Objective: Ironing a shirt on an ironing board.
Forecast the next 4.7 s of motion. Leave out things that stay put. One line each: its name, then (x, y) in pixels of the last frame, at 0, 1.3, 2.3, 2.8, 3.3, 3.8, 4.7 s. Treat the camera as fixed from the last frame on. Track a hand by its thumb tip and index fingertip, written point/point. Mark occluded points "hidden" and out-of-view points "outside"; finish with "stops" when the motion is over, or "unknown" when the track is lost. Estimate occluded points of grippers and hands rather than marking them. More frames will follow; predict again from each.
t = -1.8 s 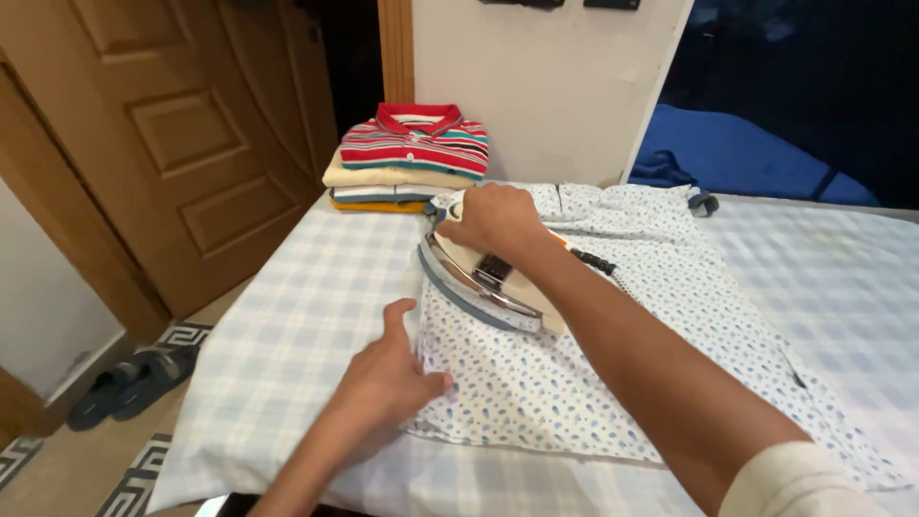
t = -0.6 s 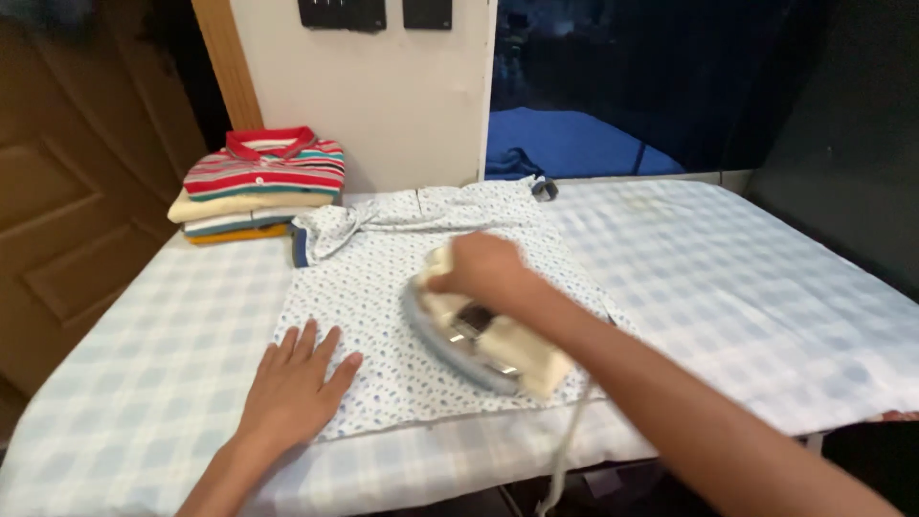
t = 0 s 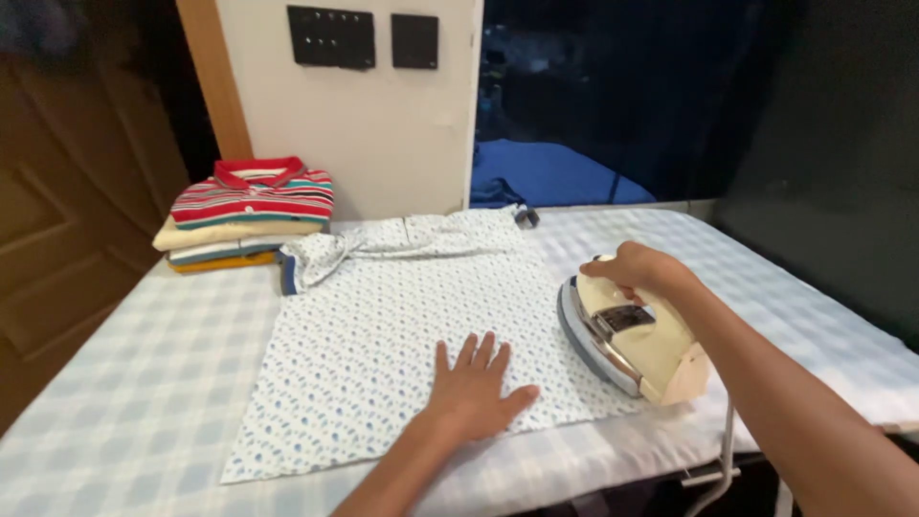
cream clothes iron: (632, 330) (252, 383) (597, 304) (545, 264) (459, 268) (376, 328) (320, 381)
left hand: (534, 392)/(502, 345) (187, 302)/(227, 324) (506, 307)/(481, 276) (473, 300)/(450, 272) (380, 310)/(356, 282) (294, 377)/(260, 346) (235, 426)/(226, 425)
right hand: (580, 273)/(626, 295) (199, 298)/(210, 324) (553, 270)/(589, 263) (504, 231)/(536, 224) (415, 242)/(448, 229) (314, 302)/(344, 268) (250, 373)/(300, 323)

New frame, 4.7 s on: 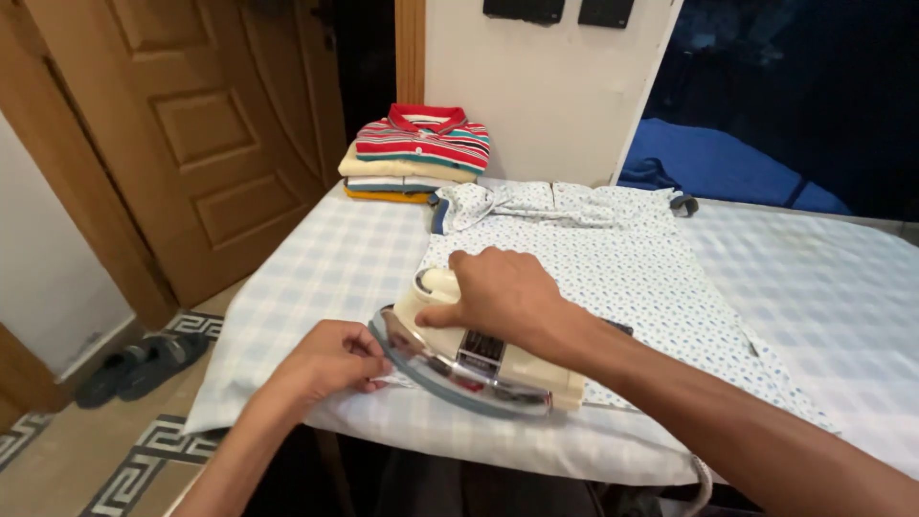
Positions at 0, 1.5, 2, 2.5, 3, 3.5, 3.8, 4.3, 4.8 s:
cream clothes iron: (481, 349) (733, 412) (784, 326) (736, 296) (626, 269) (477, 238) (516, 248) (756, 297) (869, 321)
left hand: (388, 367)/(379, 364) (557, 353)/(539, 311) (774, 448)/(751, 384) (624, 299)/(600, 267) (483, 282)/(467, 251) (401, 262)/(381, 233) (430, 267)/(411, 232) (649, 307)/(620, 271) (663, 316)/(645, 286)
right hand: (424, 325)/(467, 286) (688, 383)/(706, 316) (747, 286)/(784, 252) (703, 264)/(724, 233) (586, 238)/(627, 229) (437, 217)/(459, 198) (479, 230)/(508, 210) (718, 259)/(762, 254) (789, 283)/(812, 243)

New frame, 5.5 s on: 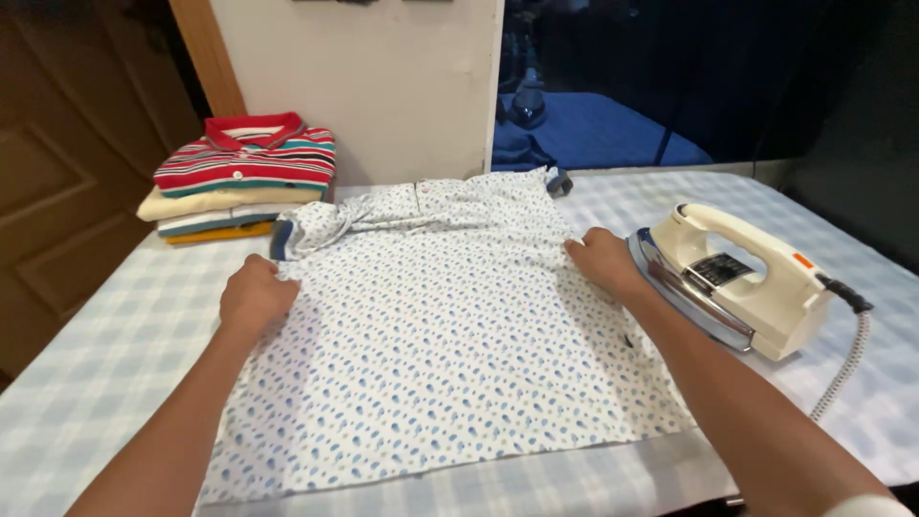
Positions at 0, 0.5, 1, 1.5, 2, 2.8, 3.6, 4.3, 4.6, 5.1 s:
white polo shirt with blue print: (438, 330) (440, 326) (431, 371) (436, 375) (420, 334) (420, 320) stops
left hand: (293, 286)/(268, 276) (238, 405)/(236, 396) outside/(328, 454) (263, 463)/(272, 445) (382, 375)/(392, 335) (415, 238)/(410, 236) (418, 240)/(417, 238) (419, 238)/(418, 235) (418, 235)/(419, 236) (409, 242)/(404, 231)
right hand: (566, 243)/(585, 249) (643, 333)/(660, 317) (642, 460)/(597, 408) (664, 414)/(613, 394) (454, 303)/(457, 286) (452, 238)/(461, 237) (426, 236)/(437, 231) (425, 242)/(431, 229) (420, 243)/(426, 231) (417, 245)/(422, 239)

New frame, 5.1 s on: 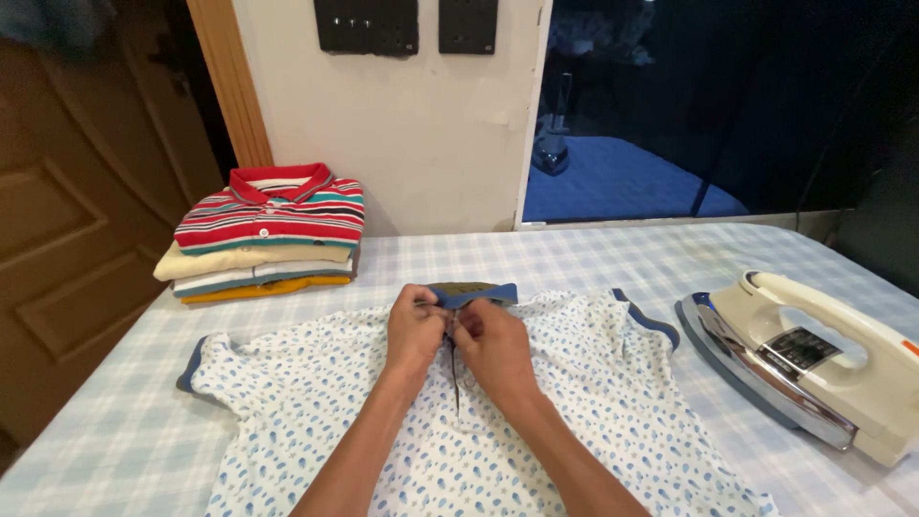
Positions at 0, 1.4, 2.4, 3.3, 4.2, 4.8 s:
cream clothes iron: (804, 362) (804, 362) (804, 362) (771, 379) (838, 508) (588, 323)
white polo shirt with blue print: (459, 416) (444, 410) (446, 480) (446, 480) (446, 480) (462, 399)
left hand: (445, 316)/(439, 303) (501, 319)/(500, 299) outside/(469, 514) (706, 454)/(642, 388) outside/(640, 461) (505, 295)/(505, 278)
right hand: (458, 326)/(463, 319) (595, 318)/(598, 280) (655, 487)/(673, 459) (726, 324)/(759, 312) (827, 486)/(848, 450) (557, 267)/(591, 274)

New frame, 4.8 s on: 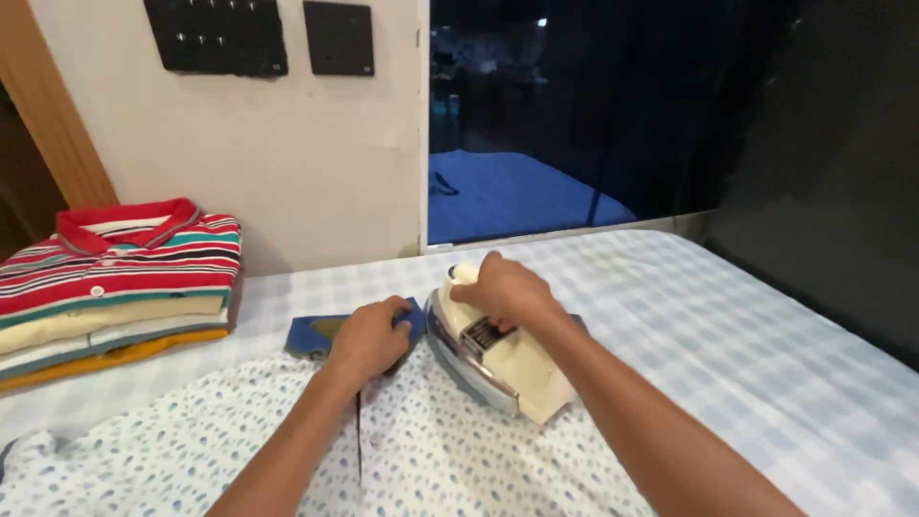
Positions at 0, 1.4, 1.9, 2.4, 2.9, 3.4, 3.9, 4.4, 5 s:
cream clothes iron: (495, 345) (510, 394) (512, 424) outside outside (272, 483) (262, 448) (259, 454) outside
white polo shirt with blue print: (366, 445) outside stops
left hand: (406, 327)/(408, 308) (379, 437)/(361, 385) outside/(368, 494) outside/(265, 514) outside outside outside outside outside
right hand: (452, 293)/(489, 296) (455, 366)/(487, 330) (444, 429)/(475, 369) outside/(479, 496) outside (155, 461)/(220, 416) (154, 433)/(219, 388) (151, 433)/(209, 393) outside/(215, 471)

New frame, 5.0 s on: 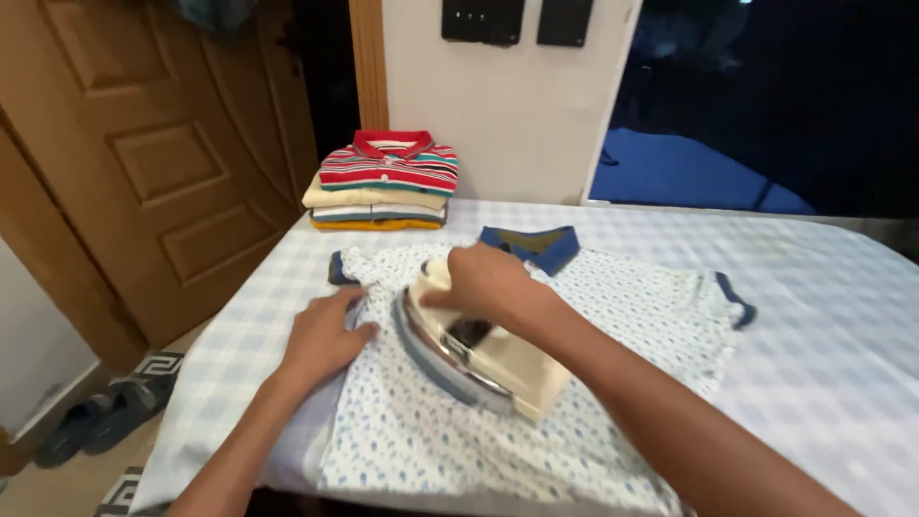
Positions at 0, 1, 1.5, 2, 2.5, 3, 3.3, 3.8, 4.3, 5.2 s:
cream clothes iron: (477, 345) (413, 325) (508, 370) (589, 415) (706, 332) (652, 258) (679, 313) (589, 248) (571, 247) (690, 363)
white polo shirt with blue print: (524, 366) (524, 366) (524, 366) (524, 366) (524, 366) (524, 366) (528, 320) (524, 344) stops
left hand: (375, 328)/(362, 293) (357, 396)/(356, 381) (367, 405)/(375, 385) (460, 356)/(458, 309) (494, 305)/(477, 273) (487, 217)/(470, 234) (502, 244)/(493, 228) (494, 256)/(499, 250) (482, 257)/(475, 246) (473, 311)/(464, 281)
right hand: (429, 303)/(464, 282) (361, 298)/(400, 270) (457, 332)/(495, 313) (536, 379)/(576, 339) (663, 279)/(707, 281) (620, 219)/(653, 219) (635, 270)/(669, 263) (553, 215)/(581, 206) (543, 213)/(571, 208) (631, 318)/(663, 309)

